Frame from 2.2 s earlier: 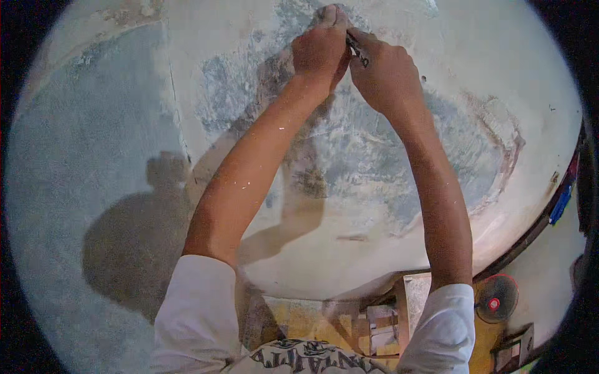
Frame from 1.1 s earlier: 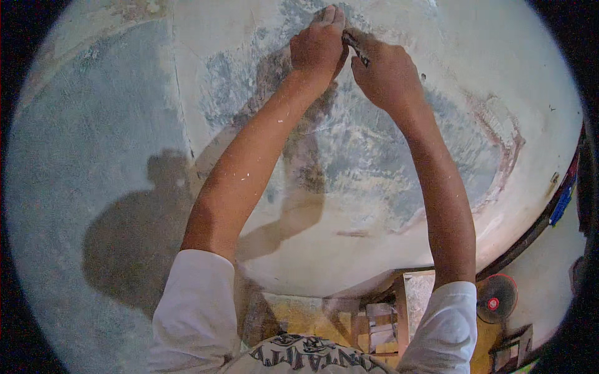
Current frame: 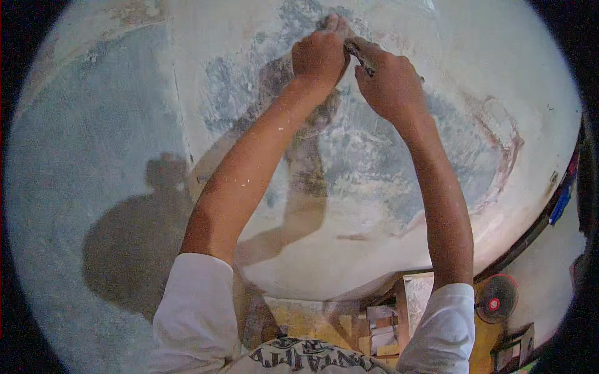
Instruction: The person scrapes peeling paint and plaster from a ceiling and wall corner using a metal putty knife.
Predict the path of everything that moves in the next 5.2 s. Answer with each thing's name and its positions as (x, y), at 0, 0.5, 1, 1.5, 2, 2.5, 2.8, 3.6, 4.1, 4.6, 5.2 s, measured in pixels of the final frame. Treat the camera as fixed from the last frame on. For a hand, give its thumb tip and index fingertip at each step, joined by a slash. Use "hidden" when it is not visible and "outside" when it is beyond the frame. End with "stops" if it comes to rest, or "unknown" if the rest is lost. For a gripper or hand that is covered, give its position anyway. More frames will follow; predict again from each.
metal putty knife: (351, 46) (362, 42) (360, 43) (364, 43) (369, 40) (362, 42) (367, 42) (363, 39) (363, 38) (359, 35) (368, 36)
left hand: (339, 44)/(339, 23) (346, 41)/(346, 21) (350, 41)/(349, 18) (352, 41)/(350, 28) (354, 37)/(356, 24) (351, 38)/(351, 26) (356, 34)/(353, 21) (350, 34)/(345, 27) (348, 34)/(349, 27) (347, 38)/(347, 26) (358, 33)/(352, 22)
right hand: (364, 66)/(355, 43) (371, 62)/(363, 41) (369, 66)/(365, 40) (371, 67)/(367, 42) (375, 62)/(372, 37) (370, 61)/(367, 42) (373, 59)/(372, 40) (373, 61)/(368, 37) (372, 57)/(369, 34) (369, 56)/(365, 35) (378, 55)/(373, 36)

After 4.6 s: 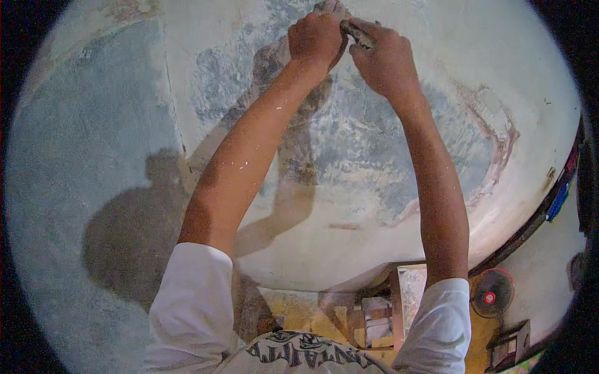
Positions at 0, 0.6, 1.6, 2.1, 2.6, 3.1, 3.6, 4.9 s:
metal putty knife: (347, 27) (356, 28) (352, 30) (356, 31) (350, 33) (352, 27) (356, 37) (355, 33)
left hand: (336, 31)/(337, 18) (347, 25)/(342, 15) (338, 29)/(338, 11) (342, 27)/(343, 15) (340, 32)/(344, 15) (340, 33)/(340, 21) (346, 29)/(346, 17) (345, 29)/(345, 18)

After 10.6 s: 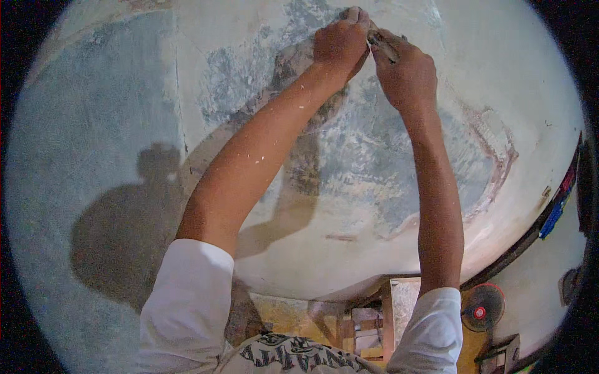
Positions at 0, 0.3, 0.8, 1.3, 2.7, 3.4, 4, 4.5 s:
metal putty knife: (373, 36) (371, 39) (370, 38) (375, 39) (359, 36) (343, 38) (351, 35) (349, 42)
left hand: (357, 33)/(356, 18) (355, 38)/(356, 21) (355, 33)/(355, 16) (358, 35)/(359, 18) (341, 37)/(341, 18) (332, 34)/(336, 12) (341, 36)/(337, 12) (339, 41)/(336, 12)
right hand: (375, 50)/(376, 38) (376, 52)/(377, 39) (373, 51)/(376, 42) (377, 50)/(380, 43) (360, 49)/(361, 39) (350, 52)/(348, 35) (354, 49)/(355, 38) (353, 50)/(354, 38)

